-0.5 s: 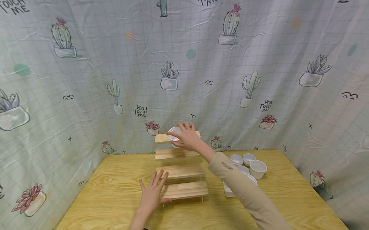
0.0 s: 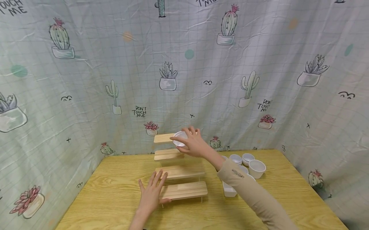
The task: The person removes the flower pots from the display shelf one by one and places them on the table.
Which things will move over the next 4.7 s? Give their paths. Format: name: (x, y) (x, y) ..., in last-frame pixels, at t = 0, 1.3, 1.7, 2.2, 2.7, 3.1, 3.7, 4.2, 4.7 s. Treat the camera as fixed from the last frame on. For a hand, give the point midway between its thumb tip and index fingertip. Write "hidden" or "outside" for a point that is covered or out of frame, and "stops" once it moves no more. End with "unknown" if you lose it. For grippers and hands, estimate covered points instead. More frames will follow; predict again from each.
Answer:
round white flower pot: (180, 139) (206, 161) (218, 164) (235, 170) (250, 175) (258, 178) (266, 183) stops
right hand: (172, 143) (199, 166) (210, 168) (226, 172) (240, 177) (249, 179) (257, 182) (261, 182) (260, 184)

